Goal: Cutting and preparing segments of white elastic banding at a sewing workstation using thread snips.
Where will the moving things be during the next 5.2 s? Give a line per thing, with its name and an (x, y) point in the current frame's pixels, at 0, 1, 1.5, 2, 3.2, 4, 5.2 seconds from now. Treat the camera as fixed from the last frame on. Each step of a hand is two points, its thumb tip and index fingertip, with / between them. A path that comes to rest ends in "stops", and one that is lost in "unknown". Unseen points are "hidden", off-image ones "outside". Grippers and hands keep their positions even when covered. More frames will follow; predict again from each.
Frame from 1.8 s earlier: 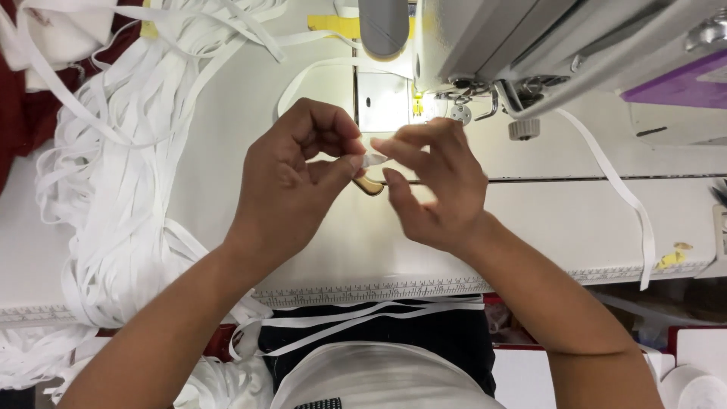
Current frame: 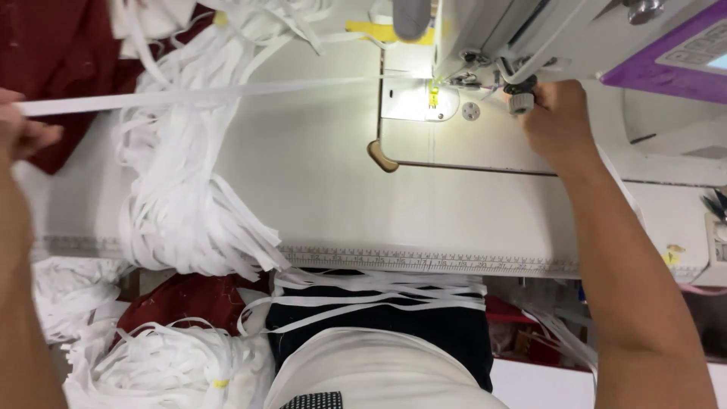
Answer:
white elastic strip: (261, 89) (232, 89) (219, 107) (531, 130) (441, 172) (449, 174) (454, 176)
left hand: (3, 104)/(19, 99) (5, 123)/(10, 123) outside (126, 166)/(121, 144) (459, 261)/(456, 263) (459, 264)/(458, 266) (455, 273)/(455, 274)
right hand: (511, 100)/(544, 117) (516, 59)/(526, 48) unknown

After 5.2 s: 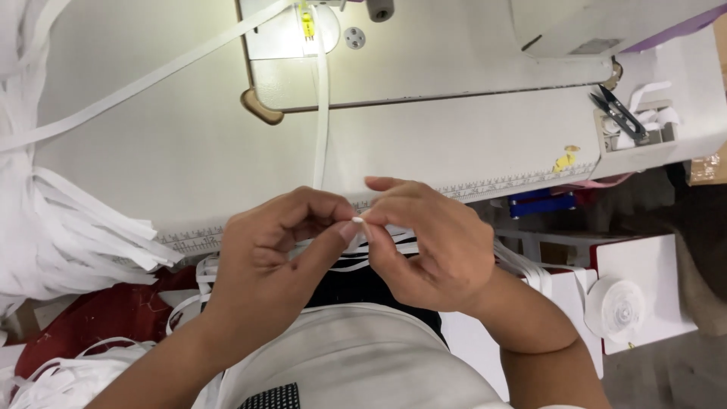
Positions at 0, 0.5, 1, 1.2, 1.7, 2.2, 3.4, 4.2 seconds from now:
white elastic strip: (323, 114) (315, 118) (328, 121) (318, 119) (335, 132) (343, 112) (312, 64) (332, 79)
left hand: (351, 225)/(352, 226) (342, 222)/(345, 220) (325, 237)/(328, 230) (308, 231)/(304, 246) (261, 118)/(255, 122) (266, 86)/(260, 83) (298, 122)/(297, 125) (312, 152)/(317, 156)
right hand: (369, 226)/(371, 223) (367, 233)/(355, 225) (348, 230)/(346, 234) (339, 229)/(337, 237) (343, 52)/(351, 54) (323, 24)/(325, 28) (318, 124)/(319, 131) (344, 154)/(341, 158)

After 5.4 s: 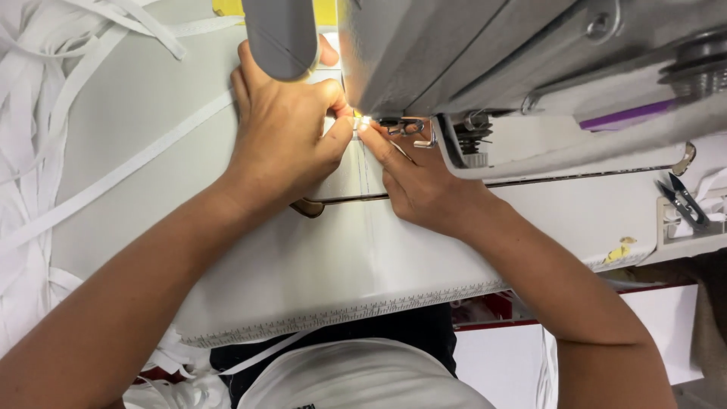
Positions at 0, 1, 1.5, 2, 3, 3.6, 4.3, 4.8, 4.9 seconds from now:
white elastic strip: (359, 123) (206, 122) (212, 121) (213, 119) (201, 121) (201, 103) (206, 123) (207, 120) (206, 118)
left hand: (349, 114)/(338, 130) (328, 138)/(336, 143) (323, 144)/(337, 151) (313, 142)/(327, 159) (314, 137)/(324, 152) (310, 133)/(332, 142) (315, 130)/(346, 127) stops
right hand: (394, 163)/(365, 137) (408, 169)/(398, 167) (412, 167)/(423, 182) (408, 163)/(392, 146) (401, 168)/(381, 136) (466, 124)/(390, 128) (438, 134)/(442, 134) (414, 147)/(424, 123) (411, 153)/(421, 126)

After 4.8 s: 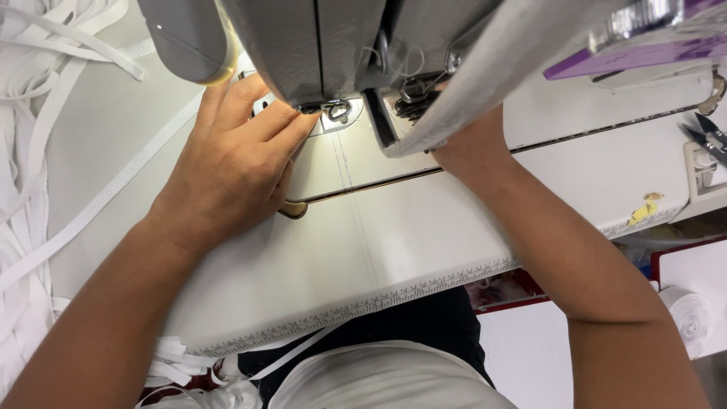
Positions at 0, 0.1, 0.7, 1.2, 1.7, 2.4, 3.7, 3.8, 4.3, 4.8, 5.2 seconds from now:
white elastic strip: (159, 136) (157, 135) (144, 160) (325, 167) (296, 144) (295, 162) (298, 161) (296, 161) (301, 162) (304, 162) (302, 152)
left hand: (274, 129)/(310, 117) (274, 128)/(311, 118) (261, 148)/(300, 130) (305, 165)/(315, 154) (276, 139)/(285, 127) (264, 147)/(277, 134) (277, 171)/(290, 137) (277, 169)/(294, 144) (287, 162)/(282, 171) (291, 159)/(282, 178) (279, 153)/(287, 167)
right hand: (395, 130)/(400, 104) (391, 136)/(396, 106) (378, 150)/(350, 136) (342, 163)/(335, 156) (308, 147)/(318, 159) (307, 146)/(317, 162) (314, 148)/(316, 160) (311, 149)/(314, 160) (309, 148)/(317, 165) (313, 148)/(327, 169) (325, 136)/(330, 158)

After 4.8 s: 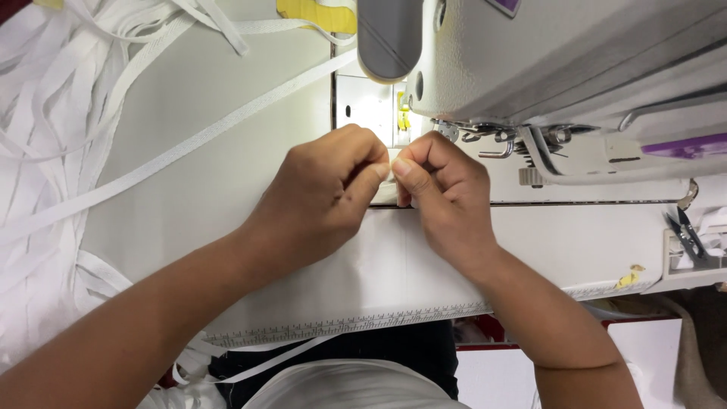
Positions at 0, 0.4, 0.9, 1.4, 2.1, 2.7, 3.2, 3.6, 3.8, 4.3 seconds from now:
white elastic strip: (390, 170) (389, 162) (390, 163) (375, 181) (388, 164) (385, 171) (381, 175) (385, 167) (386, 164) (392, 168)
left hand: (381, 165)/(368, 181) (375, 157)/(378, 171) (384, 160)/(381, 179) (353, 176)/(354, 191) (379, 156)/(374, 163) (381, 156)/(378, 167) (379, 156)/(380, 167) (377, 154)/(376, 164) (373, 152)/(377, 155) (386, 165)/(389, 161)
right hand: (400, 160)/(404, 182) (411, 152)/(407, 172) (406, 153)/(402, 170) (390, 171)/(389, 188) (404, 162)/(394, 174) (397, 157)/(396, 177) (387, 169)/(391, 180) (390, 168)/(391, 172) (394, 167)/(395, 166) (399, 165)/(394, 166)

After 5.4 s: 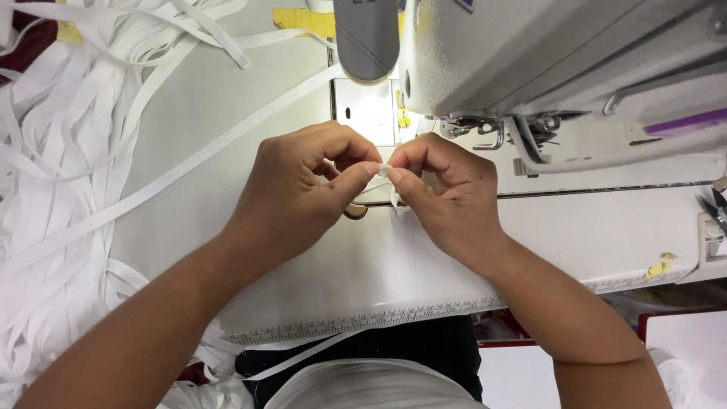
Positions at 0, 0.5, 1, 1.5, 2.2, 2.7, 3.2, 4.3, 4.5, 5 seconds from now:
white elastic strip: (384, 170) (395, 199) (374, 195) (369, 191) (361, 181) stops
black thread snips: (717, 212) (717, 212) (713, 198) (425, 173) (403, 151) (406, 150) stops
left hand: (375, 167)/(376, 181) (367, 169)/(364, 180) (347, 144)/(353, 155) (359, 153)/(359, 165) (351, 157)/(356, 171) (352, 154)/(355, 170) (353, 158)/(359, 173) stops
right hand: (389, 167)/(395, 181) (450, 227)/(454, 206) outside (391, 177)/(398, 161) (386, 153)/(406, 145) (389, 149)/(412, 148) (390, 149)/(410, 147) (389, 156)/(407, 147) (389, 156)/(409, 148) (389, 161)/(401, 155)

